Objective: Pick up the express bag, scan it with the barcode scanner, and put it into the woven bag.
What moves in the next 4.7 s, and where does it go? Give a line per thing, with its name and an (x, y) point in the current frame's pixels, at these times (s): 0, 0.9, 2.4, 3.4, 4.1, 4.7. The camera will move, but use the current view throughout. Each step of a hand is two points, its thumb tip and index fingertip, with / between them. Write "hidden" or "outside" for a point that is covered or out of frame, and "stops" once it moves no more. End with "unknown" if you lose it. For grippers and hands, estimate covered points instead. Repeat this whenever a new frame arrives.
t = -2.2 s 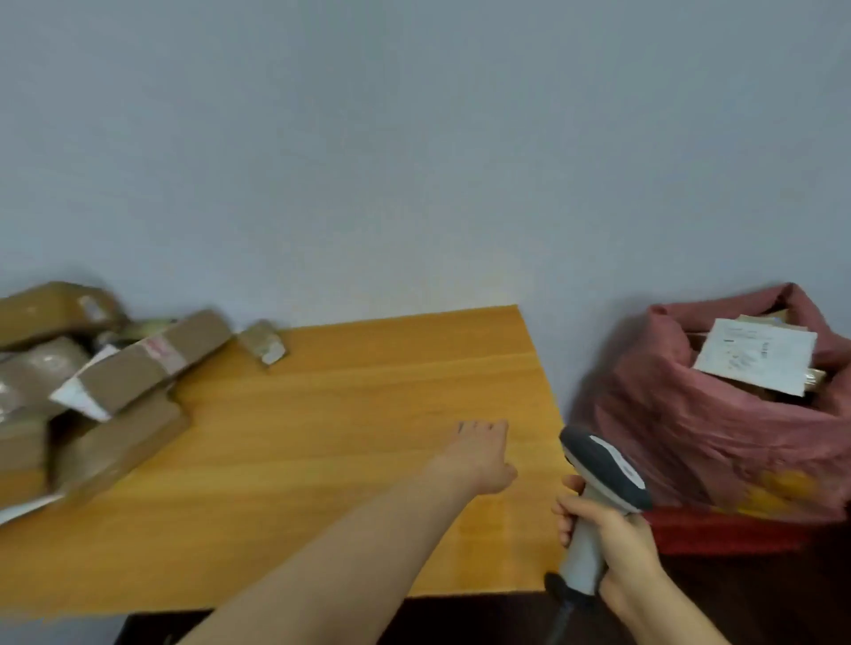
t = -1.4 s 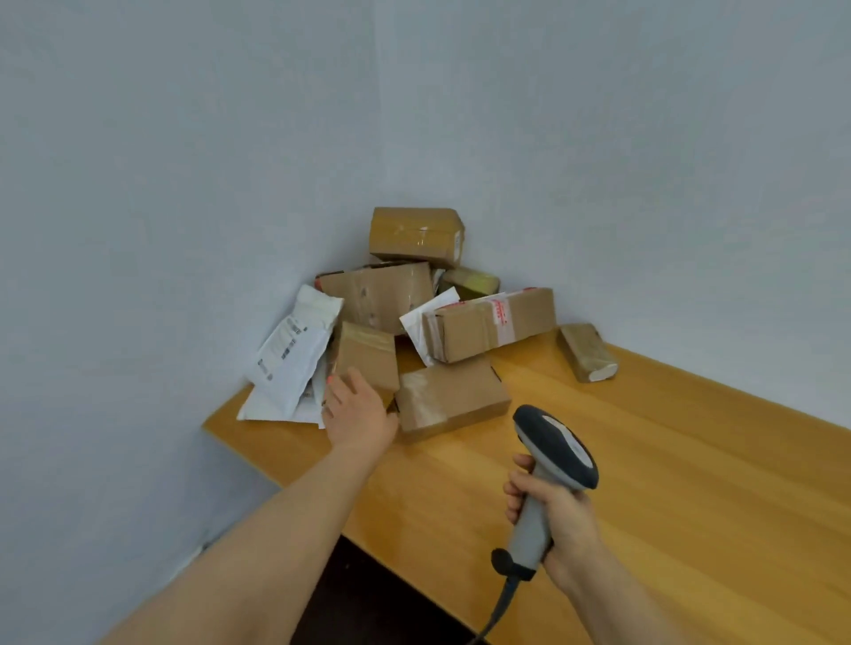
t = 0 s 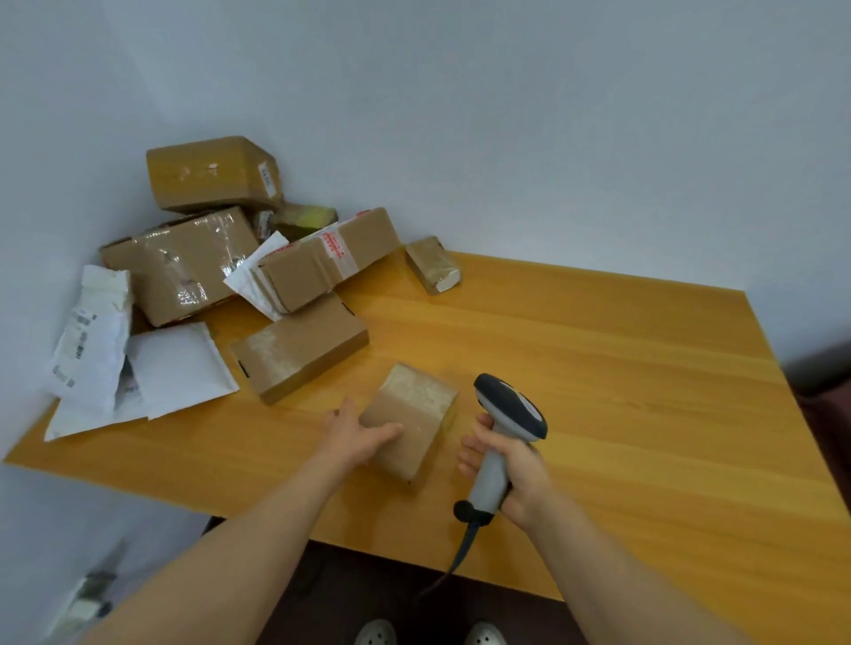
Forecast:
grey and black barcode scanner: (500, 442) (530, 449) (543, 458) (503, 363) (504, 367) (748, 485)
small cardboard box with orange tape: (410, 420) (472, 423) (483, 436) (394, 308) (392, 309) (646, 409)
left hand: (404, 419)/(356, 398) (447, 404)/(422, 397) (468, 444)/(478, 447) (405, 337)/(371, 309) (402, 341)/(368, 311) (608, 398)/(587, 404)
right hand: (466, 432)/(468, 425) (503, 424)/(498, 427) (506, 446)/(523, 443) (455, 365)/(474, 370) (459, 366)/(478, 371) (700, 449)/(725, 458)

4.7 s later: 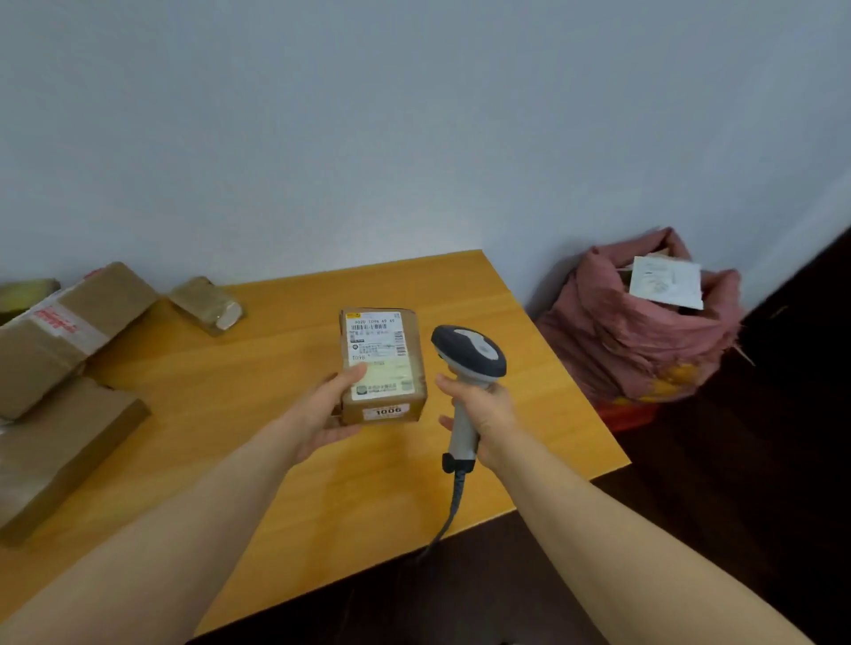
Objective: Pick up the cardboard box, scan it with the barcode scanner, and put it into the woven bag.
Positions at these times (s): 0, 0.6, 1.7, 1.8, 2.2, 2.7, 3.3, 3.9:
grey and black barcode scanner: (468, 388) (728, 350) (729, 307) (725, 312) (774, 277) (769, 277) (801, 218) (766, 243)
small cardboard box with orange tape: (382, 364) (712, 299) (684, 268) (687, 271) (709, 262) (680, 255) stops
pink woven bag: (641, 332) (641, 332) (641, 332) (641, 332) (641, 304) (639, 301) (637, 300) (624, 308)
left hand: (366, 368)/(364, 380) (658, 312)/(643, 313) (687, 297)/(680, 255) (690, 298)/(684, 258) (709, 296)/(687, 245) (668, 262)/(665, 241) (617, 217)/(609, 221) (600, 214)/(586, 221)
right hand: (433, 377)/(451, 376) (695, 339)/(714, 333) (710, 299)/(711, 305) (705, 302)/(703, 310) (746, 272)/(757, 266) (747, 269)/(746, 267) (777, 198)/(780, 207) (743, 234)/(745, 234)

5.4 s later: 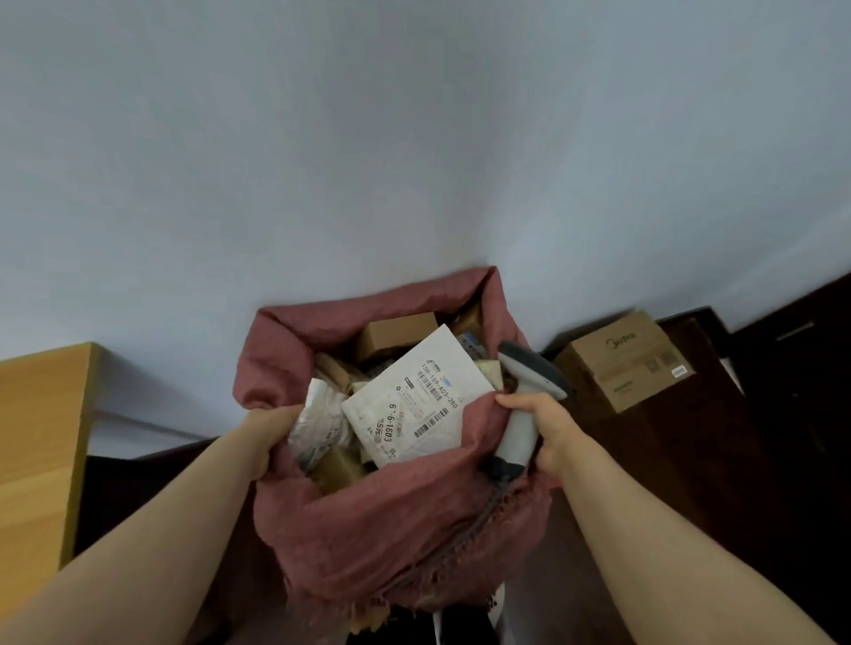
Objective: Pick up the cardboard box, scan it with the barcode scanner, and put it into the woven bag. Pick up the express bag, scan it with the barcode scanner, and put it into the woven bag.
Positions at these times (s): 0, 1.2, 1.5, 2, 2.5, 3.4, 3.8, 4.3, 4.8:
grey and black barcode scanner: (524, 406) (540, 365) (555, 379) (575, 419) outside hidden hidden hidden hidden
pink woven bag: (392, 459) (415, 434) (411, 436) (419, 429) (403, 361) stops
left hand: (322, 410)/(298, 421) (301, 378)/(273, 367) (368, 356)/(340, 278) (434, 391)/(450, 384) (226, 632)/(258, 557) unknown
right hand: (490, 408)/(487, 408) (500, 347)/(531, 347) (510, 360)/(553, 366) (516, 407)/(556, 389) outside unknown

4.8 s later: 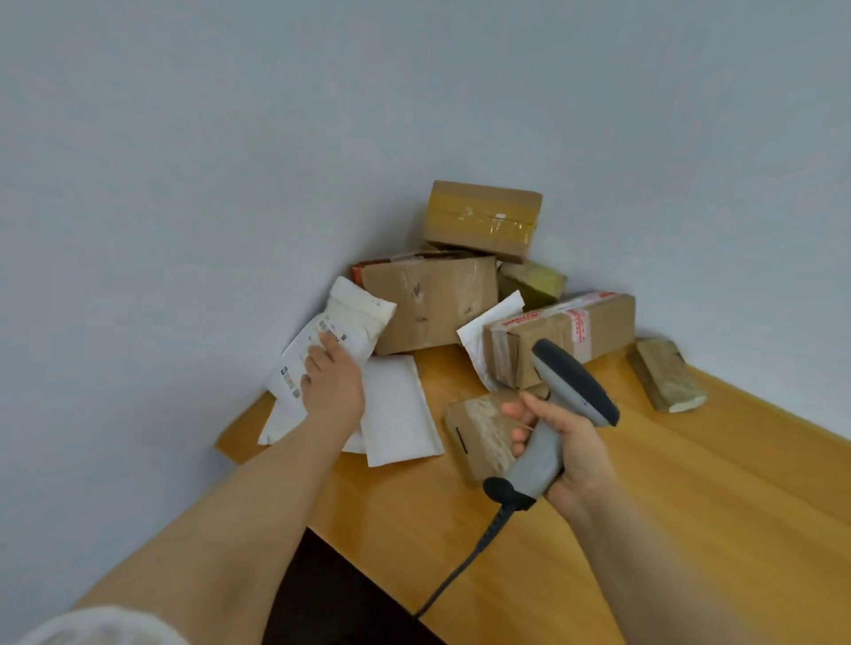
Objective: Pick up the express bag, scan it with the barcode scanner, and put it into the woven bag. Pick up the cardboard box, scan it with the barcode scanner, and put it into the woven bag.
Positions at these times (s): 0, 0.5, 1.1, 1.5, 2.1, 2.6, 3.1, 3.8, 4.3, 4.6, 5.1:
grey and black barcode scanner: (555, 423) (661, 452) outside outside outside outside outside outside hidden hidden outside
white express bag with barcode label: (330, 339) (511, 368) (760, 429) (707, 383) (719, 347) (737, 352) (769, 412) hidden hidden outside outside
left hand: (349, 381)/(315, 332) (463, 385)/(506, 367) (712, 450)/(700, 433) (654, 407)/(643, 383) (674, 395)/(663, 373) (679, 393)/(662, 375) (706, 422)/(694, 407) outside outside outside outside
right hand: (515, 401)/(516, 398) (624, 409)/(610, 410) (804, 519)/outside (847, 581)/(850, 581) outside outside outside outside unknown

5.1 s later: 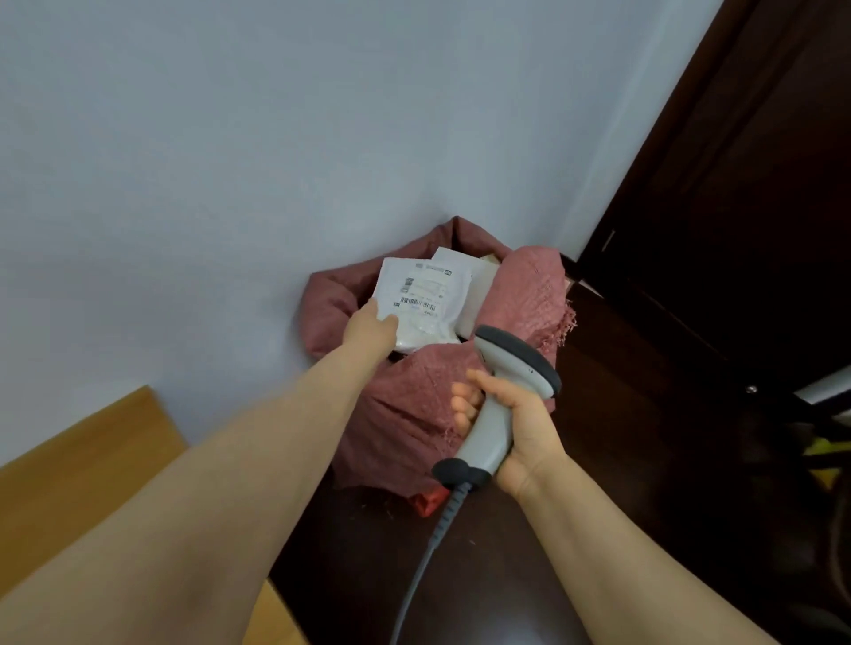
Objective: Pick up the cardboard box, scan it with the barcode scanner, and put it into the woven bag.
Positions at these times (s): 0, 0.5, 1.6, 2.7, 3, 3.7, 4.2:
grey and black barcode scanner: (503, 399) outside hidden outside outside outside hidden
left hand: (389, 319)/(386, 311) (297, 561)/(281, 497) unknown
right hand: (462, 378)/(458, 378) outside unknown

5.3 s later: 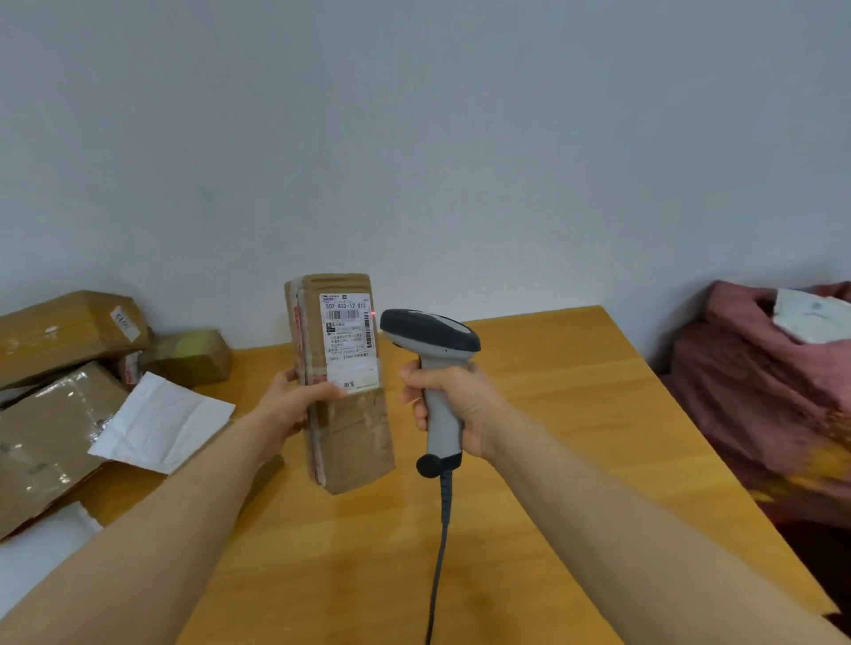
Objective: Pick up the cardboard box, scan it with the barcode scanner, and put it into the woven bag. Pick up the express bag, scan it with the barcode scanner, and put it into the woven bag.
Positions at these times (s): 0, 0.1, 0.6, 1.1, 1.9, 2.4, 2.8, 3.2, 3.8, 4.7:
grey and black barcode scanner: (437, 379) (476, 386) (832, 470) outside outside outside outside outside (725, 513) (310, 464)
long cardboard box with red and white tape: (340, 382) (386, 375) outside outside outside outside outside outside hidden hidden
pink woven bag: (769, 399) (769, 399) (769, 399) (769, 399) (797, 392) (808, 384) (804, 386) (686, 389) (686, 389) hidden
left hand: (347, 391)/(315, 371) (375, 378)/(365, 374) (781, 474)/(715, 424) outside/(833, 311) outside outside outside outside/(848, 362) (556, 535)/(504, 488) (185, 590)/(136, 557)
right hand: (395, 382)/(403, 382) (435, 382)/(444, 378) (780, 461)/(793, 442) outside outside outside outside outside (687, 499)/(682, 509) (274, 466)/(278, 476)

